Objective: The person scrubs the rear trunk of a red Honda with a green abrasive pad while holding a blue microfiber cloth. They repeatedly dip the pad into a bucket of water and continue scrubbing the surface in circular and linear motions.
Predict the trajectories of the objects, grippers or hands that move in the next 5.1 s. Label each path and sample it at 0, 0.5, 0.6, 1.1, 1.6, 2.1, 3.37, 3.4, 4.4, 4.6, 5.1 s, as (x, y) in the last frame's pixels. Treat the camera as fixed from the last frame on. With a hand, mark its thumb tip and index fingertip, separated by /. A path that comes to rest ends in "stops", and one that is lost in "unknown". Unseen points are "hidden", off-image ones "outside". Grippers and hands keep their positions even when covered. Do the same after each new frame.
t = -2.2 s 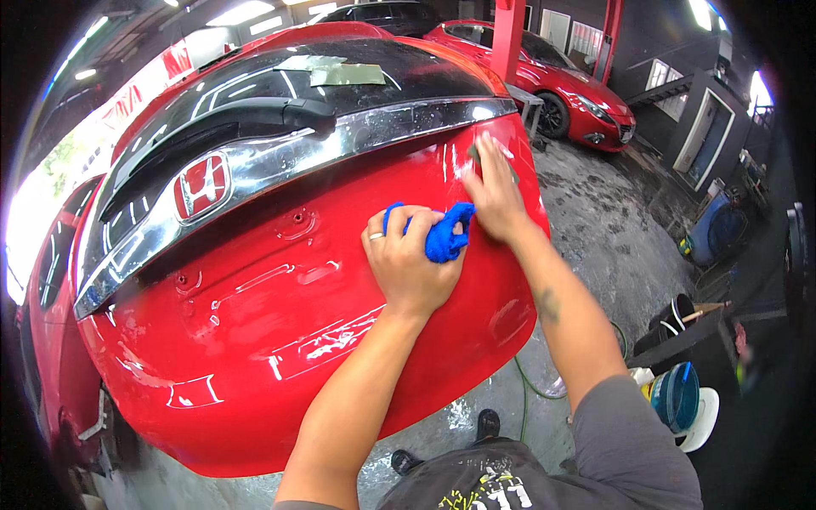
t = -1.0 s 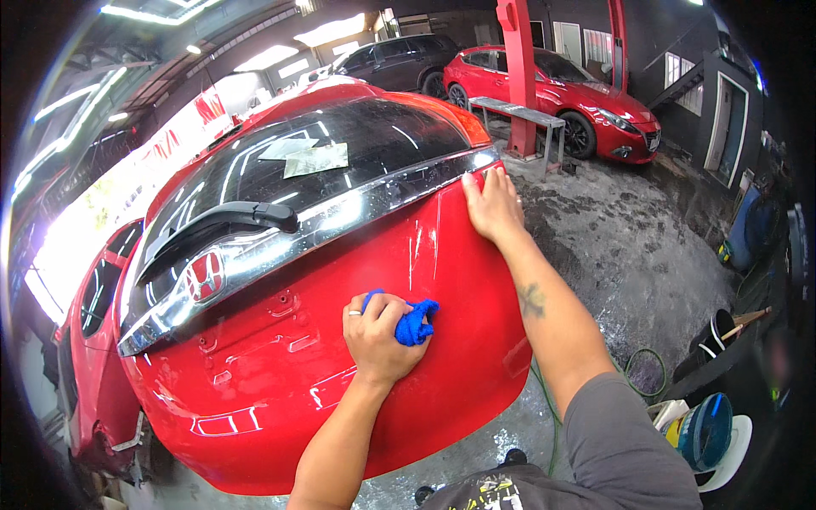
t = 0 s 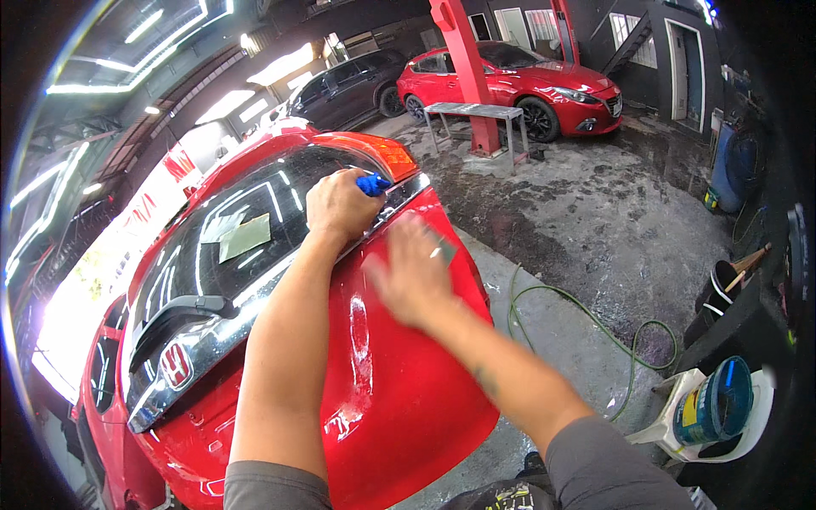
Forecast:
blue microfiber cloth: (371, 185) (380, 186) (384, 181) (375, 189) (375, 186) (375, 188) (386, 181) (386, 181) (401, 283) (357, 337) (384, 336)
small dark green abrasive pad: (442, 250) (422, 220) (417, 214) (420, 248) (429, 209) (431, 223) (432, 192) (433, 193) (469, 365) hidden hidden
left hand: (381, 194)/(368, 183) (390, 196)/(374, 182) (391, 193)/(375, 180) (383, 199)/(369, 188) (387, 194)/(371, 184) (386, 197)/(372, 185) (393, 195)/(376, 179) (397, 191)/(380, 176) (403, 284)/(394, 267) (372, 333)/(360, 324) (384, 345)/(374, 328)
right hand: (366, 263)/(402, 221) (363, 285)/(393, 235) (387, 240)/(423, 202) (399, 276)/(428, 225) (417, 244)/(432, 194) (421, 267)/(438, 213) (405, 231)/(436, 189) (413, 219)/(440, 181) (421, 418)/(438, 368) (422, 365)/(447, 318) (445, 311)/(466, 275)

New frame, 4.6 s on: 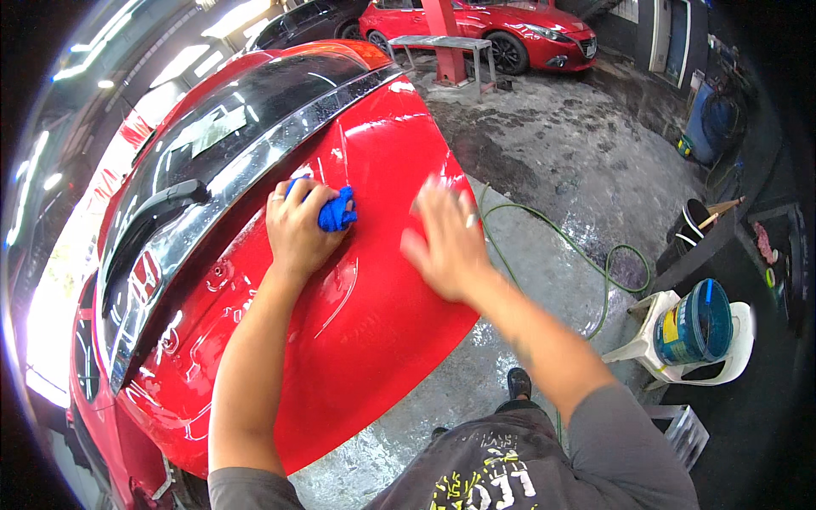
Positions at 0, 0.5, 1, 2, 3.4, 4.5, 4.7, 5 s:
blue microfiber cloth: (334, 212) (362, 208) (365, 277) (354, 397) (364, 362) hidden hidden (269, 348)
small dark green abrasive pad: hidden hidden hidden (451, 310) hidden (707, 347) hidden hidden
left hand: (349, 208)/(337, 197) (362, 221)/(351, 199) (379, 297)/(353, 271) (361, 401)/(353, 391) (367, 363)/(352, 345) (293, 305)/(257, 322) (285, 308)/(251, 321) (289, 330)/(251, 346)
right hand: (402, 241)/(425, 192) (422, 183)/(440, 151) (414, 322)/(401, 302) (445, 301)/(454, 289) (606, 412)/(615, 403) (714, 351)/(712, 349) (706, 369)/(700, 368) (707, 375)/(699, 371)

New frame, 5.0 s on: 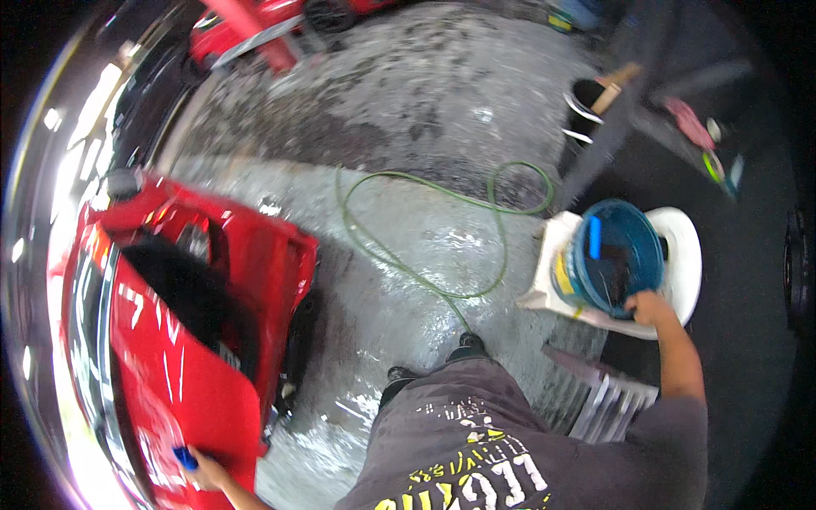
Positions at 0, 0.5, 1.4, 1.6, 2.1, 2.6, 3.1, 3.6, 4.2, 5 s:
blue microfiber cloth: (186, 458) (205, 463) (226, 509) (227, 508) outside outside outside outside (189, 494) (198, 399)
gray-green abrasive sheet: hidden (75, 366) (75, 366) (74, 365) (77, 342) (47, 334) (46, 331) (47, 322) (177, 220) hidden
left hand: (187, 444)/(180, 459) (216, 457)/(188, 469) (227, 498)/outside (228, 498)/outside (228, 500)/outside (221, 500)/outside (227, 501)/outside (219, 500)/outside (194, 494)/(181, 496) (221, 386)/(181, 403)
right hand: (638, 317)/(628, 312) (533, 175)/(524, 163) (81, 362)/(80, 352) (74, 352)/(72, 343) (85, 344)/(81, 327) (48, 342)/(48, 332) (48, 341)/(46, 333) (50, 331)/(49, 325) (179, 210)/(196, 203) (578, 253)/(584, 233)

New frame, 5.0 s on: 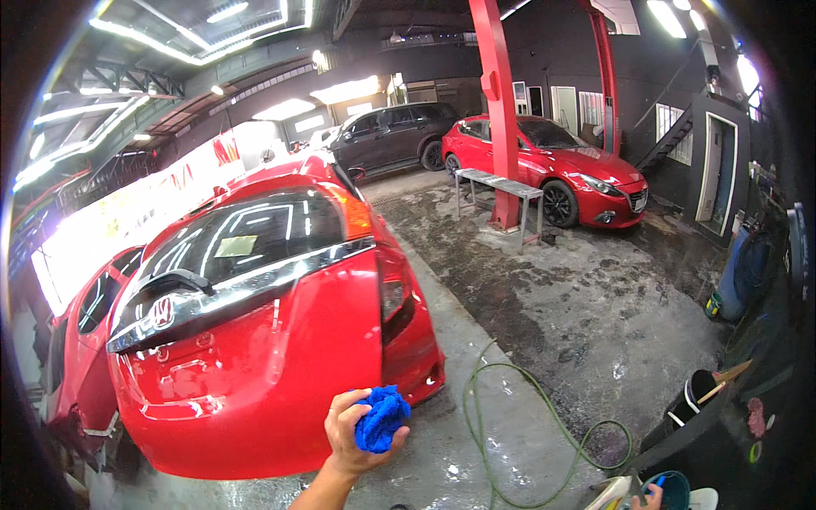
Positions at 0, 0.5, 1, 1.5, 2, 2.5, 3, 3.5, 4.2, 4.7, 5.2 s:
blue microfiber cloth: (380, 418) (401, 453) (409, 468) (611, 459) outside (650, 506) (681, 473) (491, 350) (234, 356) (170, 371) (164, 370)
gray-green abrasive sheet: hidden hidden hidden hidden hidden hidden hidden hidden (333, 372) (268, 367) (273, 330)
left hand: (405, 428)/(368, 408) (399, 469)/(394, 443) (419, 485)/(397, 467) (618, 471)/(609, 445) outside outside (679, 481)/(685, 465) (493, 377)/(485, 338) (251, 375)/(235, 353) (179, 384)/(166, 362) (173, 383)/(160, 363)
right hand: (638, 497)/(650, 485) outside (636, 509)/outside outside/(655, 501) outside/(640, 509) outside outside (662, 452)/(658, 447) (364, 379)/(360, 358) (282, 401)/(273, 379) (294, 354)/(294, 328)

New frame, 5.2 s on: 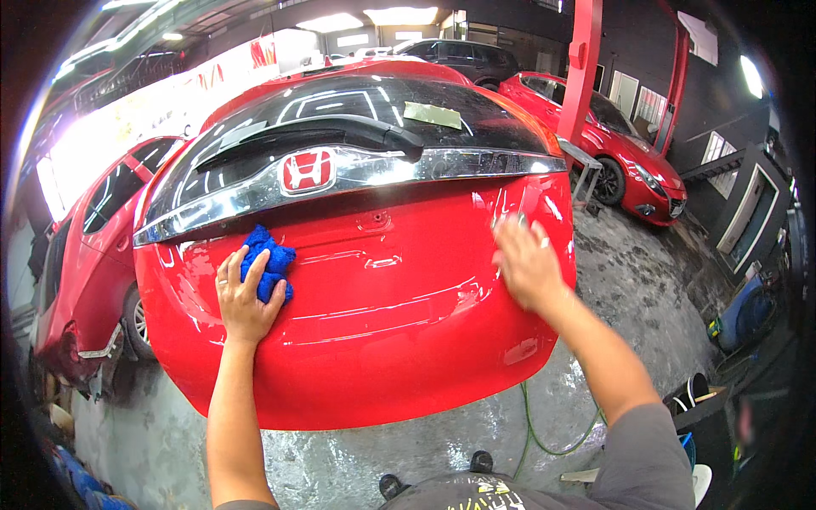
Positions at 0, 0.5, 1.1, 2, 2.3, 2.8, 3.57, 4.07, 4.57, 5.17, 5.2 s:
gray-green abrasive sheet: (514, 223) (513, 230) (512, 238) (533, 187) (498, 190) (431, 197) (426, 210) (432, 206) (474, 196) (520, 187) (519, 186)
right hand: (497, 257)/(500, 227) (522, 211)/(527, 188) (498, 269)/(505, 239) (514, 214)/(518, 188) (437, 230)/(443, 202) (419, 232)/(425, 203) (408, 252)/(408, 216) (418, 237)/(419, 204) (438, 230)/(437, 201) (500, 217)/(499, 191) (506, 214)/(504, 190)

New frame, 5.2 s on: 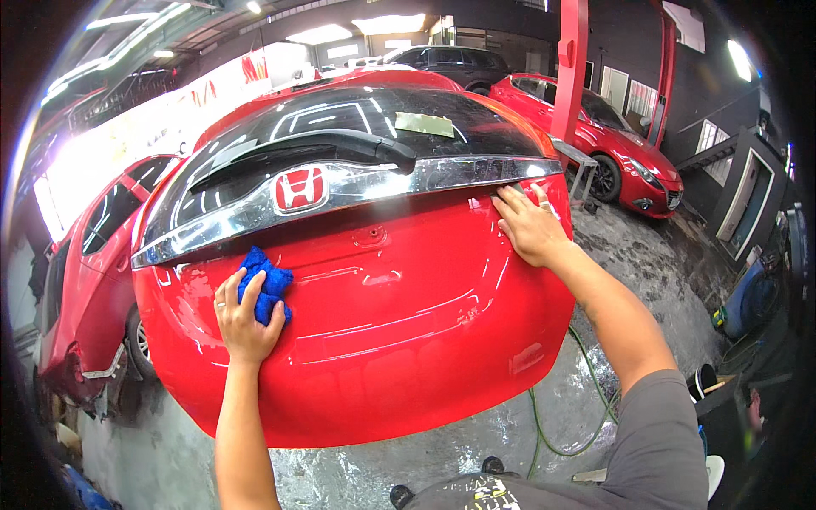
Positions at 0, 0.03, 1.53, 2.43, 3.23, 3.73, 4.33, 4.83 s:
blue microfiber cloth: (264, 286) (263, 284) (267, 283) (262, 286) (515, 210) (382, 285) (195, 310) (202, 310)
gray-green abrasive sheet: (513, 193) (512, 191) (523, 194) hidden (600, 389) (545, 208) (502, 255) (516, 212)
left hand: (272, 306)/(258, 276) (274, 306)/(260, 276) (274, 302)/(260, 271) (269, 304)/(256, 279) (527, 216)/(517, 197) (394, 308)/(382, 292) (204, 316)/(187, 310) (210, 316)/(195, 308)
right hand: (494, 224)/(491, 198) (499, 221)/(497, 196) (508, 228)/(506, 200) (494, 261)/(491, 229) (590, 387)/(597, 371) (542, 210)/(542, 193) (510, 259)/(495, 229) (526, 223)/(511, 195)

